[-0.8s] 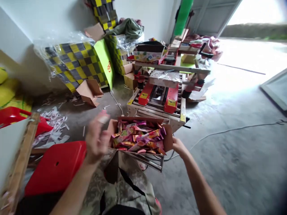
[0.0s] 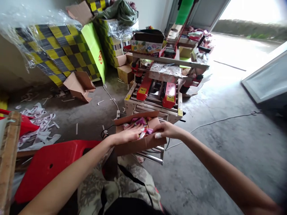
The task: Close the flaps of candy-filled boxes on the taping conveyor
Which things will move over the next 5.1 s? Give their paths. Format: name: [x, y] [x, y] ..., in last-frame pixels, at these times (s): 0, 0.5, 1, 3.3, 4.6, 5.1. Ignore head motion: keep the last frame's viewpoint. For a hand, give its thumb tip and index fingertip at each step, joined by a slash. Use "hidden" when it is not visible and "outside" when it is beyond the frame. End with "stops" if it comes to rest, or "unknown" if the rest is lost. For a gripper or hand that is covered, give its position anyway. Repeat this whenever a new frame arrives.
cardboard box of candy: [139, 134] [148, 156] [150, 154] hidden hidden hidden
left hand: [140, 139]/[146, 130] [159, 142]/[148, 129] [138, 122]/[140, 115] unknown
right hand: [154, 139]/[152, 135] [158, 135]/[157, 123] [145, 142]/[148, 128] unknown

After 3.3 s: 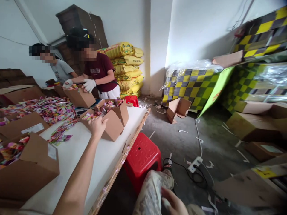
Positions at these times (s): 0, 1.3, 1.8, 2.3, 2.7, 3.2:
cardboard box of candy: [103, 124] outside hidden outside outside outside

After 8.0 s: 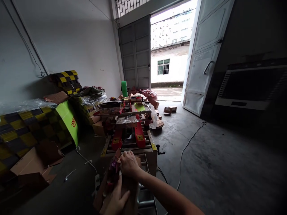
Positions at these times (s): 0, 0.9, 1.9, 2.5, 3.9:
cardboard box of candy: [119, 184] [118, 189] [123, 188] [124, 187] [127, 181]
right hand: [121, 164]/[122, 161] [116, 186]/[116, 177] [122, 177]/[121, 165] [130, 170]/[129, 164] [126, 192]/[129, 167]

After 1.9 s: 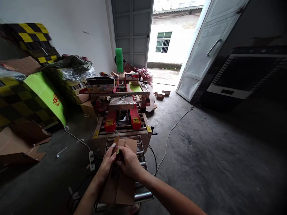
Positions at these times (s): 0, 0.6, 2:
cardboard box of candy: [120, 172] [121, 172] [124, 165]
left hand: [114, 153]/[114, 145] [118, 156]/[118, 146] [124, 158]/[122, 147]
right hand: [119, 162]/[117, 151] [128, 156]/[127, 150] [124, 176]/[126, 152]

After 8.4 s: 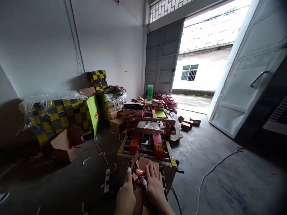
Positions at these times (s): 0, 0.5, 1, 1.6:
cardboard box of candy: [143, 182] [140, 186] [143, 188] [145, 187]
left hand: [130, 189]/[129, 171] [139, 176]/[136, 179] [139, 168]/[138, 160] [147, 178]/[145, 167]

